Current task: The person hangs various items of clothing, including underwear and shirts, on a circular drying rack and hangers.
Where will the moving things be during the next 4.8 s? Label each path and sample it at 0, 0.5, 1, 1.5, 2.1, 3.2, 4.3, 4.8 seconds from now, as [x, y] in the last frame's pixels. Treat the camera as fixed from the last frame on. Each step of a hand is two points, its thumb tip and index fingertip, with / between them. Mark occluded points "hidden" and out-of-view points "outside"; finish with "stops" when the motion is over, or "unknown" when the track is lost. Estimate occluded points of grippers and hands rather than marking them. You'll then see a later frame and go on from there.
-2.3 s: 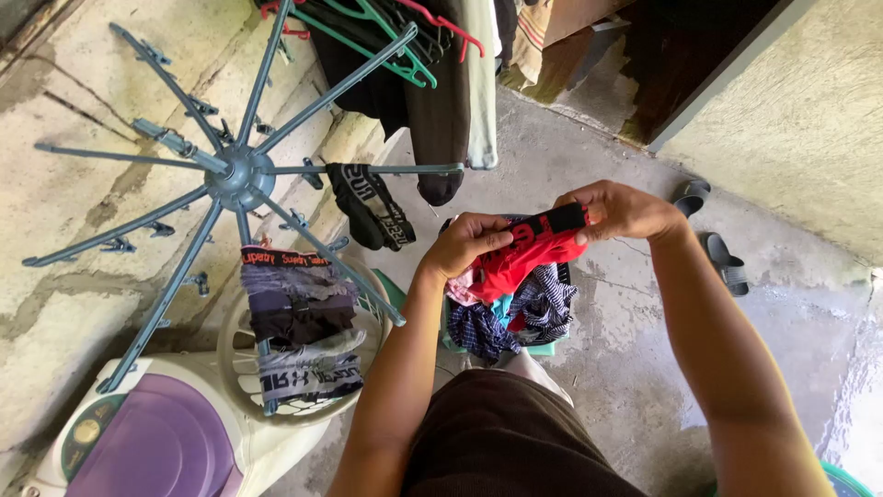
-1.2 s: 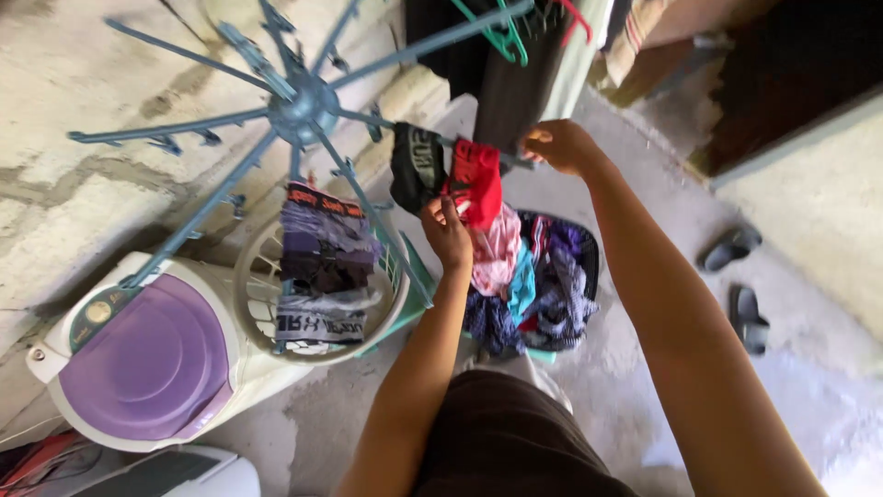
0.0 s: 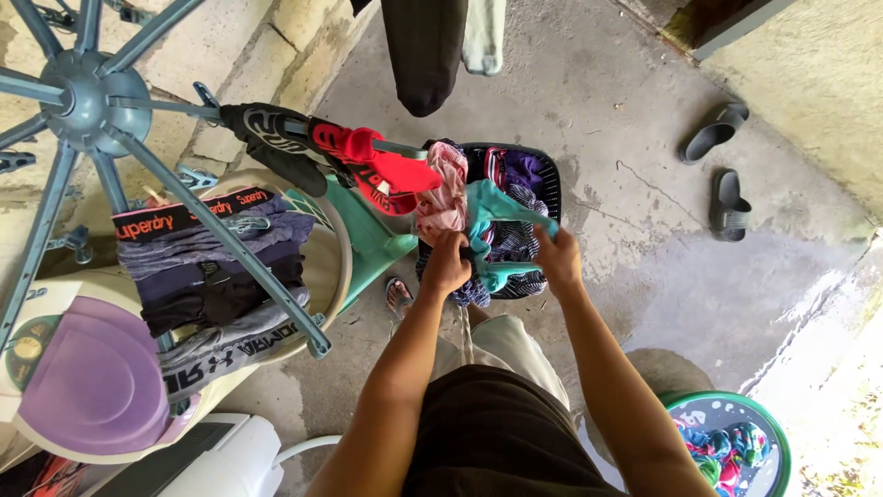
turquoise briefs: [502, 228] [515, 234] [552, 229] [497, 266] [481, 335] [518, 126] [307, 25] [209, 29]
left hand: [463, 257]/[465, 242] [452, 257]/[451, 244] [504, 241]/[510, 214] [509, 236]/[506, 232] [432, 255]/[448, 260] [477, 39]/[480, 21] outside outside
right hand: [537, 226]/[534, 239] [555, 218]/[548, 220] [629, 205]/[606, 220] [507, 280]/[513, 215] [535, 298]/[528, 260] [576, 7]/[584, 2] [315, 0]/outside outside

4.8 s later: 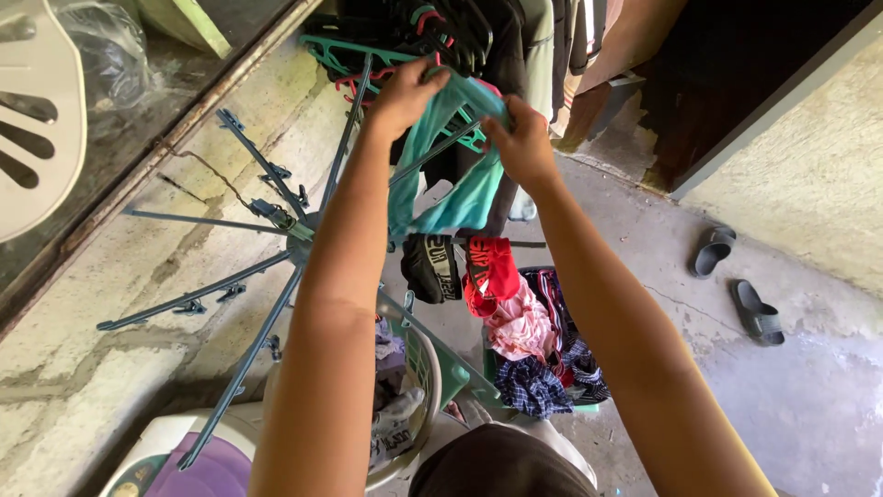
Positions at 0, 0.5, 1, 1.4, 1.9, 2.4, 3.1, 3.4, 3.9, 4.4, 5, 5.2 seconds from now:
turquoise briefs: [448, 159] [448, 179] [356, 186] stops
black briefs with red-and-white striped waistband: [546, 297] [546, 297] [546, 297] [548, 290] [551, 283] [587, 268] [629, 237] [617, 224] [570, 172] [589, 217] [498, 134] [460, 140]
left hand: [451, 78]/[455, 71] [419, 117]/[409, 119] [416, 117]/[404, 118] [718, 285]/[699, 263] [569, 324]/[560, 321] [611, 272]/[607, 270] [615, 203]/[594, 203] [649, 159]/[639, 150] [499, 92]/[489, 79] [597, 190]/[583, 169] [497, 110]/[498, 116] [435, 100]/[442, 95]
right hand: [480, 121]/[483, 117] [454, 167]/[470, 176] [508, 163]/[503, 154] [616, 282]/[613, 272] [601, 324]/[596, 314] [624, 285]/[624, 259] [703, 235]/[688, 217] [647, 198]/[652, 164] [655, 189]/[648, 173] [589, 120]/[573, 137] [508, 82]/[497, 71] [460, 80]/[439, 64]

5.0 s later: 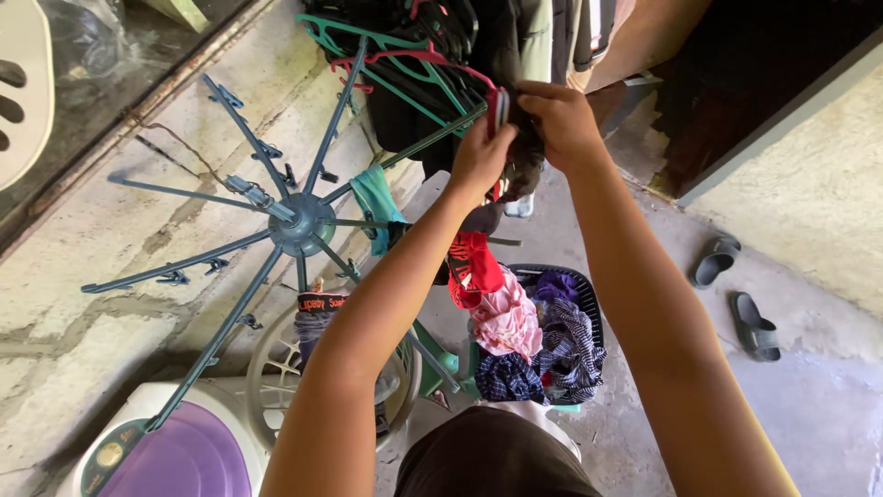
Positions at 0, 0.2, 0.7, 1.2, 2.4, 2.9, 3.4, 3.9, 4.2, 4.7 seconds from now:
black briefs with red-and-white striped waistband: [510, 145] [473, 149] [419, 123] [430, 155] stops
purple briefs: [556, 286] [556, 286] [556, 286] [556, 286] [560, 245] [544, 284] [523, 295] [499, 303] [490, 307] [521, 307]
plain black briefs: hidden hidden hidden hidden hidden hidden [526, 241] [538, 246] [538, 248] [551, 242]
pale pink garment: [506, 318] [506, 318] [506, 318] [506, 318] [520, 278] [500, 272] stops
light blue garment: hidden hidden hidden hidden [550, 225] [550, 225] [538, 234] [547, 240] [546, 247] [539, 287]
left hand: [512, 125]/[512, 129] [450, 111]/[458, 106] [437, 124]/[411, 120] [563, 280]/[560, 283] [544, 299]/[535, 271] [549, 279]/[546, 267] [533, 285]/[534, 284] [517, 295]/[511, 290] [509, 299]/[503, 293] [513, 306]/[507, 299]
right hand: [524, 98]/[514, 86] [477, 92]/[456, 75] [518, 77]/[503, 66] [570, 286]/[567, 281] [564, 250]/[566, 240] [567, 268]/[558, 256] [537, 257]/[536, 239] [554, 276]/[553, 261] [565, 270]/[562, 256] [581, 246]/[576, 252]

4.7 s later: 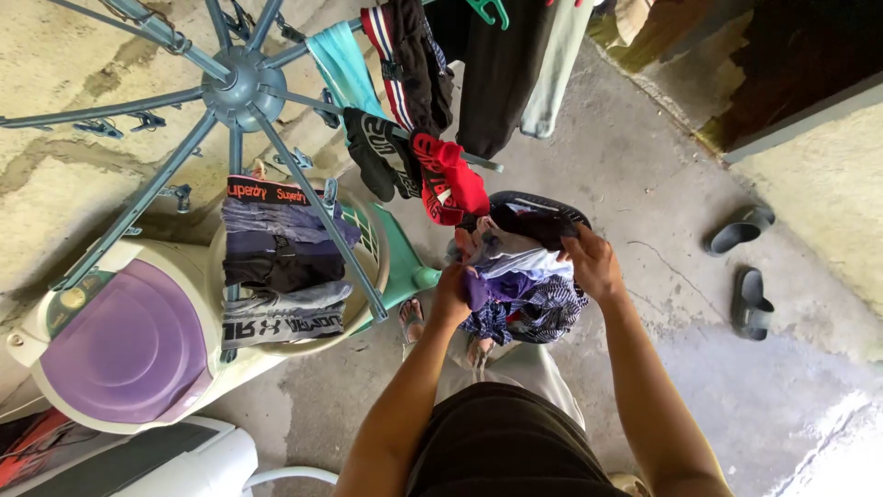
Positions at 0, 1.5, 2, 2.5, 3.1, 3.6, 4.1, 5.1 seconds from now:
purple briefs: [486, 289] hidden hidden [417, 284] stops
plain black briefs: [535, 224] [455, 400] [192, 422] outside [153, 222] [158, 184] [169, 198] [169, 198]
light blue garment: [516, 254] [516, 254] [516, 254] [516, 254] [516, 254] [516, 254] [516, 254] [494, 282]
left hand: [478, 285]/[473, 276] [398, 450]/[408, 410] [92, 446]/[163, 417] outside [117, 193]/[141, 187] [153, 138]/[164, 134] [117, 356]/[130, 344] [468, 313]/[468, 291]
right hand: [569, 237]/[563, 242] [500, 449]/[483, 418] [170, 457]/[193, 408] outside [134, 239]/[152, 235] [131, 192]/[105, 157] [375, 310]/[371, 305] [463, 258]/[466, 248]

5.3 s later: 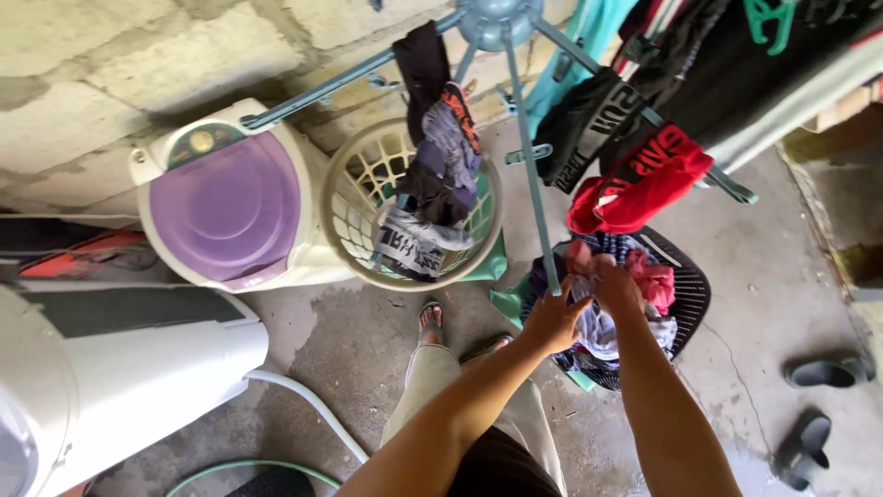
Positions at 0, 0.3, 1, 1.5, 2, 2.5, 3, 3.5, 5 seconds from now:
purple briefs: [546, 276] [546, 276] [583, 307] [578, 364] [494, 313] [327, 280] [259, 276] [269, 127] [358, 88]
left hand: [575, 331]/[588, 299] [566, 334]/[578, 300] [579, 313]/[574, 305] [608, 353]/[588, 343] [436, 305]/[451, 307] [234, 267]/[255, 238] [235, 245]/[223, 212] [230, 87]/[215, 69] [528, 340]/[527, 332]
right hand: [595, 272]/[593, 263] [598, 303]/[617, 279] [611, 348]/[623, 335] [619, 336]/[615, 322] [597, 307]/[594, 268] [427, 287]/[421, 241] [251, 269]/[250, 225] [288, 135]/[306, 122] [604, 287]/[603, 281]

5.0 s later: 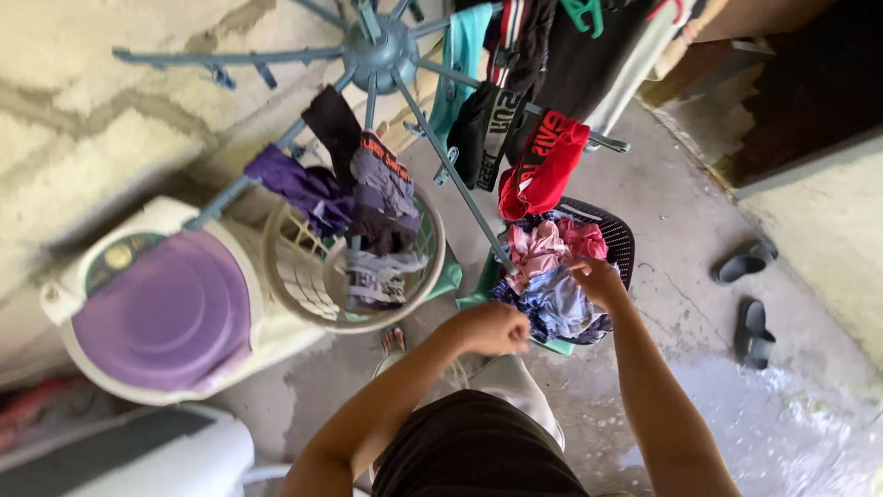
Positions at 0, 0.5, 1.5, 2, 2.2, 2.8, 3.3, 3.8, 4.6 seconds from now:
coral pink garment: [584, 240] [577, 240] [606, 260] [579, 289] [576, 284] [603, 243] [616, 228] stops
pale pink garment: [537, 248] [537, 248] [537, 248] [538, 251] [539, 252] [541, 254] [558, 259] [573, 262] [589, 275]
navy checked garment: hidden [533, 223] [533, 223] [533, 223] [533, 223] [533, 223] [547, 228] [585, 234] [587, 238]
dark red briefs with black waistband: hidden hidden hidden hidden hidden hidden [517, 257] [517, 257] [539, 259]
left hand: [523, 349]/[519, 341] [548, 313]/[540, 270] [611, 285]/[584, 238] [509, 247]/[512, 248] [541, 251]/[549, 250] [549, 281]/[520, 247] [557, 287]/[571, 274] [521, 253]/[517, 254] [541, 284]/[511, 256]
right hand: [569, 275]/[567, 270] [594, 243]/[596, 230] [629, 262]/[625, 255] [626, 291]/[620, 285] [613, 290]/[612, 270] [592, 277]/[594, 266] [556, 259]/[554, 241] [595, 254]/[607, 251] [549, 235]/[548, 234]

